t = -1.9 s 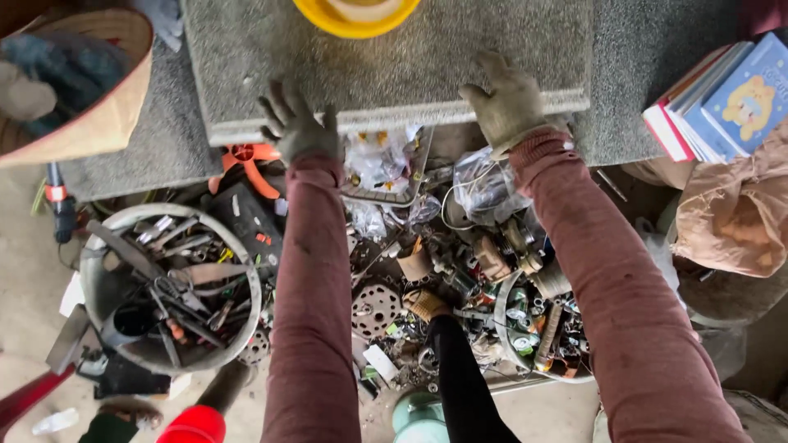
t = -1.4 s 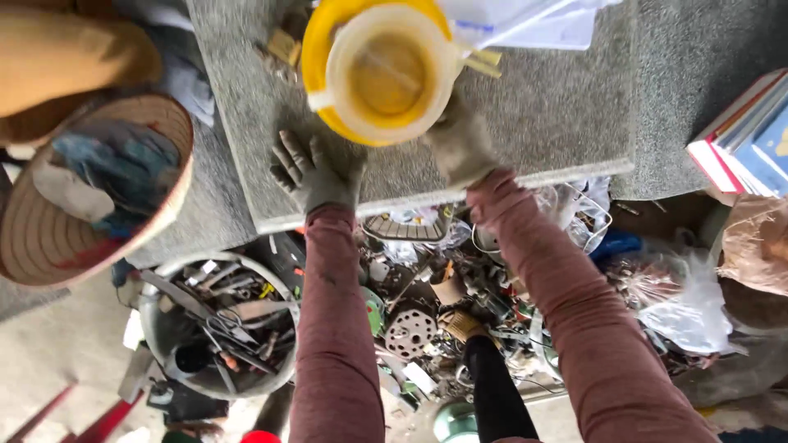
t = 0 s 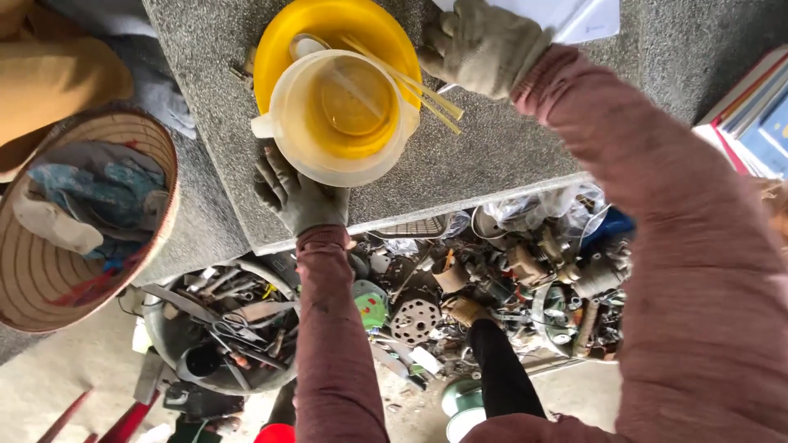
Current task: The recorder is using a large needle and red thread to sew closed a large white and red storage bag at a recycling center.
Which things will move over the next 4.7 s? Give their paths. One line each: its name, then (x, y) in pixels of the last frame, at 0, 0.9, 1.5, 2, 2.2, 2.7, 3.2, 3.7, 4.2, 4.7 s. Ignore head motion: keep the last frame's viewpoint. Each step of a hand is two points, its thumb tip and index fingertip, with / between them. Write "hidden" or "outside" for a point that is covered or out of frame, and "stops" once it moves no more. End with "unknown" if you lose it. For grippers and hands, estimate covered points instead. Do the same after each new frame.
large metal needle: (446, 89) hidden hidden (413, 171) (410, 169) (382, 317) outside outside outside hidden
left hand: (344, 169)/(293, 139) (354, 162)/(304, 139) (350, 157)/(299, 137) (339, 164)/(290, 139) (347, 200)/(310, 177) (412, 437)/(409, 421) outside outside outside outside
right hand: (461, 53)/(451, 49) (427, 111)/(420, 93) (405, 158)/(407, 107) (408, 209)/(420, 198) (419, 207)/(431, 196) (415, 334)/(408, 328) outside outside outside outside

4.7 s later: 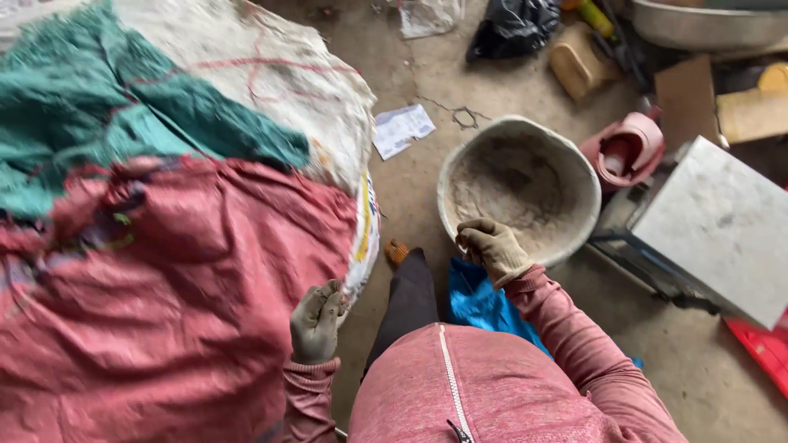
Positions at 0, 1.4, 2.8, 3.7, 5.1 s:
large metal needle: hidden (330, 11) outside outside outside
red thread: (289, 80) outside outside outside outside
left hand: (336, 293)/(338, 277) outside outside outside outside
right hand: (465, 231)/(460, 228) outside outside outside outside

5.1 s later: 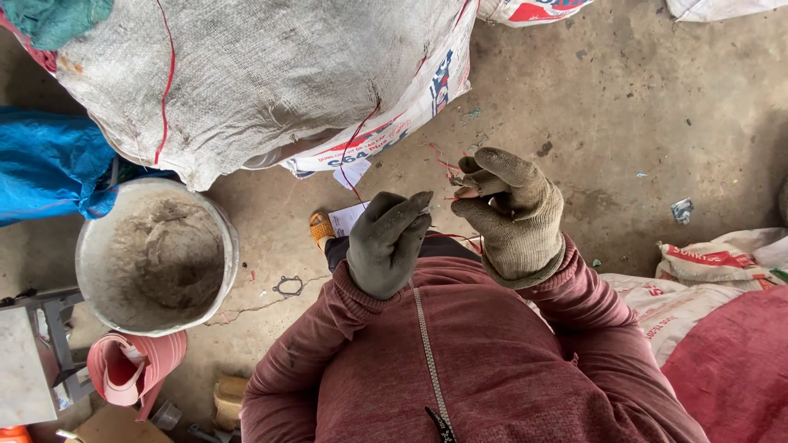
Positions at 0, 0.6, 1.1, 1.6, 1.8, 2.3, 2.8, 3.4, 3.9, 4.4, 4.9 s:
large metal needle: (427, 210) (440, 200) (432, 195) (570, 129) hidden hidden hidden hidden hidden hidden (366, 127)
red thread: (346, 160) (348, 155) (343, 156) (465, 172) (462, 175) (392, 150) (396, 134) (335, 138) (379, 141) (406, 172) (411, 88)
large white and red woven sack: (246, 74) (246, 74) (246, 74) (246, 74) (246, 74) (246, 74) (300, 73) (282, 71) (281, 82) (281, 82) (274, 82)
left hand: (420, 217)/(423, 191) (433, 210)/(436, 187) (430, 211)/(434, 200) (401, 205)/(401, 191) (400, 204)/(399, 196) (388, 174)/(387, 164) (382, 124)/(395, 129) (389, 150)/(382, 141) (387, 220)/(389, 218) (371, 190)/(372, 177) (366, 134)/(355, 129)
right hand: (458, 208)/(481, 155) (460, 207)/(479, 155) (441, 208)/(453, 153) (571, 135)/(586, 115) (569, 120)/(592, 91) (443, 150)/(425, 141) (384, 93)/(386, 86) (361, 121)/(371, 109) (377, 194)/(367, 183) (440, 213)/(434, 217) (410, 120)/(393, 107)

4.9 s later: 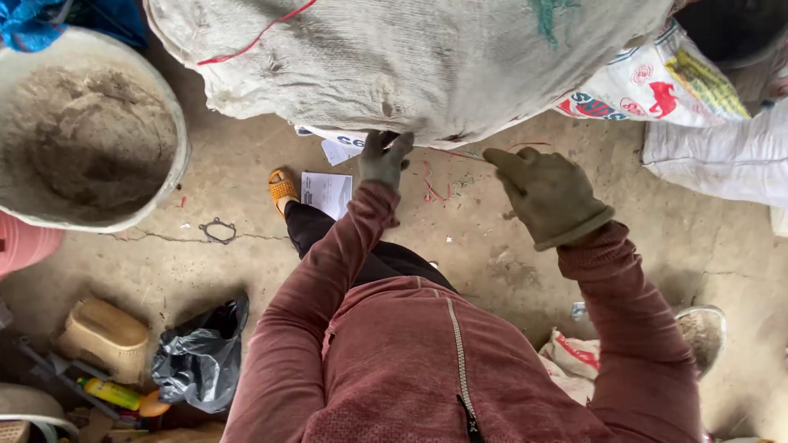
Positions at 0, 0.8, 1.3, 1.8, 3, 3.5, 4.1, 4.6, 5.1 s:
large metal needle: (458, 154) hidden hidden hidden (398, 207) (421, 180) (492, 170) hidden hidden
red thread: (523, 146) (381, 201) (383, 203) hidden (389, 160) (370, 177) (388, 164) (384, 153) (472, 94)
large white and red woven sack: (400, 62) (370, 61) (372, 54) (398, 42) (303, 3) (303, 3) (303, 3) (303, 3) outside
left hand: (413, 140)/(402, 128) (390, 141)/(381, 150) (375, 153)/(379, 148) (372, 176)/(371, 174) (401, 174)/(410, 189) (339, 263)/(351, 260) (346, 158)/(351, 152) (358, 182)/(362, 171) (344, 116)/(328, 132)
right hand: (505, 172)/(494, 151) (415, 121)/(423, 107) (399, 143)/(399, 139) (379, 166)/(377, 143) (429, 207)/(423, 203) (397, 200)/(391, 195) (446, 179)/(441, 174) (438, 164)/(432, 156) (368, 118)/(372, 117)

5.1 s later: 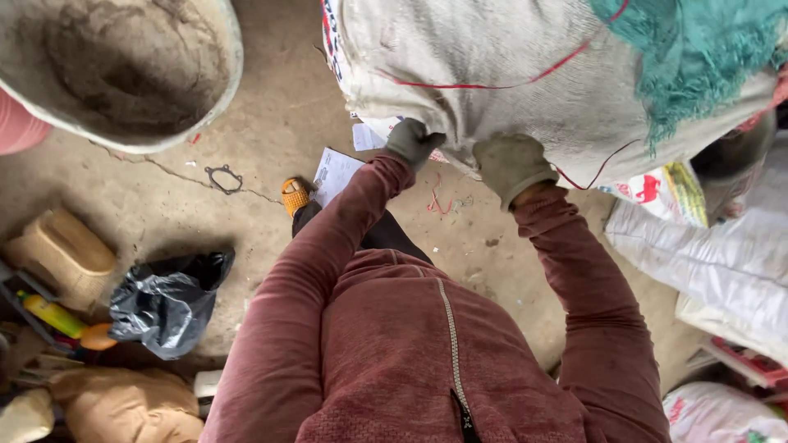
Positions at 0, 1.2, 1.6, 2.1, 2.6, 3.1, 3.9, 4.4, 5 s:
large metal needle: hidden hidden hidden (359, 198) (418, 205) (494, 213) (465, 177) (475, 193) (436, 144)
red thread: (591, 178) hidden hidden hidden (453, 172) (441, 178) (422, 174) (428, 191) (460, 169)
large white and red woven sack: (542, 80) (555, 47) (557, 75) (552, 89) (552, 89) (552, 89) (552, 89) (552, 89) (536, 53)
left hand: (444, 139)/(422, 146) (424, 150)/(424, 134) (421, 144)/(421, 131) (329, 212)/(332, 207) (367, 246)/(366, 246) (426, 172)/(426, 175) (337, 213)/(343, 210) (382, 171)/(383, 164) (419, 108)/(415, 101)
right hand: (492, 161)/(493, 160) (454, 167)/(458, 163) (458, 136)/(453, 136) (399, 199)/(393, 180) (405, 205)/(407, 196) (462, 201)/(454, 192) (470, 175)/(464, 171) (453, 199)/(451, 192) (450, 173)/(455, 152)

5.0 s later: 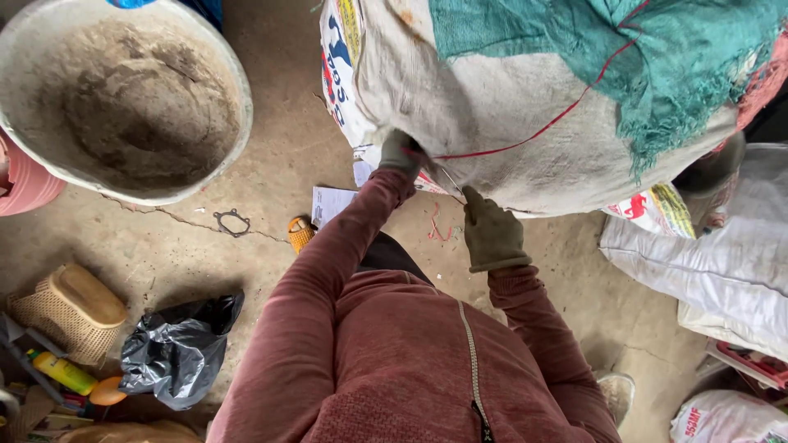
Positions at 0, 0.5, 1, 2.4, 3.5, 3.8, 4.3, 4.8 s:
large metal needle: (451, 180) (438, 179) hidden hidden (374, 193) (372, 183) (370, 165) (366, 143)
red thread: (474, 201) (427, 191) (421, 191) hidden (414, 168) (407, 177) (399, 175) (422, 149)
large white and red woven sack: (536, 98) (517, 83) (508, 77) (601, 13) (482, 84) stops
left hand: (426, 145)/(422, 138) (413, 134)/(409, 122) (412, 144)/(404, 143) (414, 172)/(407, 164) (357, 212)/(353, 218) (335, 229)/(338, 230) (368, 182)/(369, 184) (369, 144)/(383, 132)
right hand: (466, 205)/(469, 185) (439, 184)/(439, 175) (445, 196)/(448, 182) (402, 172)/(419, 159) (412, 163)/(402, 162) (361, 182)/(357, 176) (381, 184)/(375, 183) (397, 172)/(399, 161)

